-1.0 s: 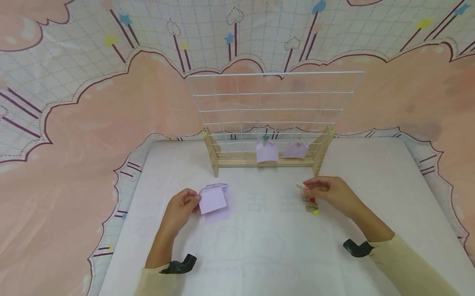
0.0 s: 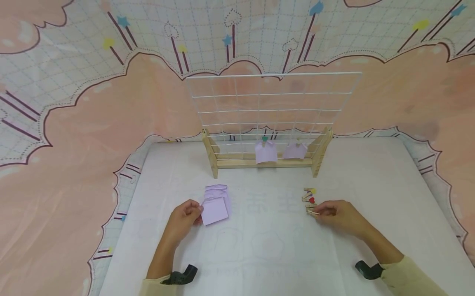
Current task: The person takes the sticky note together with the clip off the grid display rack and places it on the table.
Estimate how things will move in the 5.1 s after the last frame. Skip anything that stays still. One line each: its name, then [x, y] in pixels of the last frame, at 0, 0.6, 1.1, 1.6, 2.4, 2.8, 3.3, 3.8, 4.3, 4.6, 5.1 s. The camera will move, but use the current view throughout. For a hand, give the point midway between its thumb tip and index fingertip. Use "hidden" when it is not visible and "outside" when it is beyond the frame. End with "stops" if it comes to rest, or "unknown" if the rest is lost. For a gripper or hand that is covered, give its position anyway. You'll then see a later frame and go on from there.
left hand: [197, 208] [200, 213] [200, 213] [201, 213] [196, 205] [208, 192] [233, 170] [247, 153] [252, 152] stops
right hand: [309, 215] [311, 219] [310, 219] [310, 219] [311, 215] [301, 198] [279, 163] [260, 143] stops

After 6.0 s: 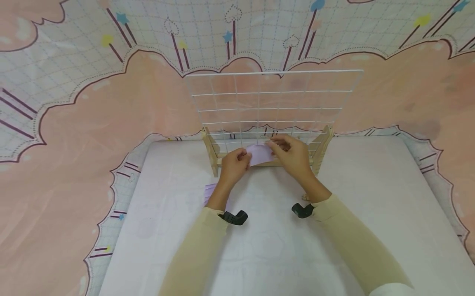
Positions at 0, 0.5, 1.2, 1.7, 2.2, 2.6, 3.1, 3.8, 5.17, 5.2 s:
purple sticky note: [259, 154] [252, 160] [237, 167] [226, 180] [219, 190] [216, 200] [216, 209] [217, 214] stops
wooden clip with teal decoration: [269, 141] [286, 153] [301, 160] [306, 163] [310, 172] [312, 176] [312, 180] stops
left hand: [246, 156] [236, 161] [223, 169] [211, 181] [205, 190] [202, 201] [201, 211] [203, 216] stops
right hand: [264, 142] [279, 153] [294, 161] [302, 164] [305, 171] [309, 176] [310, 180] stops

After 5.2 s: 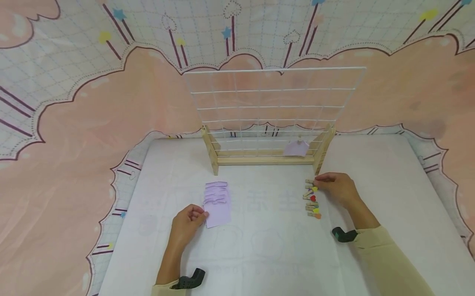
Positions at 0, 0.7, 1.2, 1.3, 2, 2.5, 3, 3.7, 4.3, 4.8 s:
purple sticky note: [296, 149] [296, 149] [296, 149] [296, 149] [296, 149] [294, 148] [296, 148] [289, 156] [263, 165] [231, 178]
small pale wooden clip: [300, 140] [300, 140] [300, 140] [300, 140] [300, 140] [301, 138] [300, 139] [302, 143] [310, 156] [309, 173]
left hand: [200, 213] [201, 213] [209, 201] [215, 195] [269, 154] [283, 148] [284, 146] [274, 154] [249, 163] [217, 177]
right hand: [309, 181] [311, 180] [313, 171] [311, 167] [292, 138] [293, 137] [293, 137] [297, 140] [306, 153] [305, 173]

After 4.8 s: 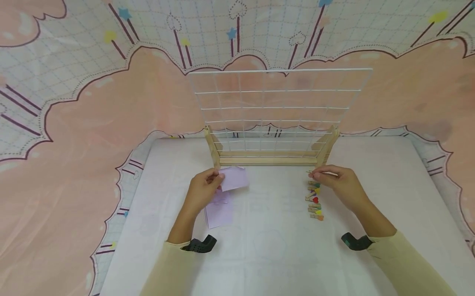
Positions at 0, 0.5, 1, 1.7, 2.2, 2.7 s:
purple sticky note: [234, 178] [218, 198] [218, 205] [218, 217] stops
small pale wooden clip: [312, 174] [314, 197] [315, 214] [317, 223] stops
left hand: [219, 177] [204, 197] [203, 204] [204, 215] stops
right hand: [308, 174] [311, 199] [312, 215] [314, 225] stops

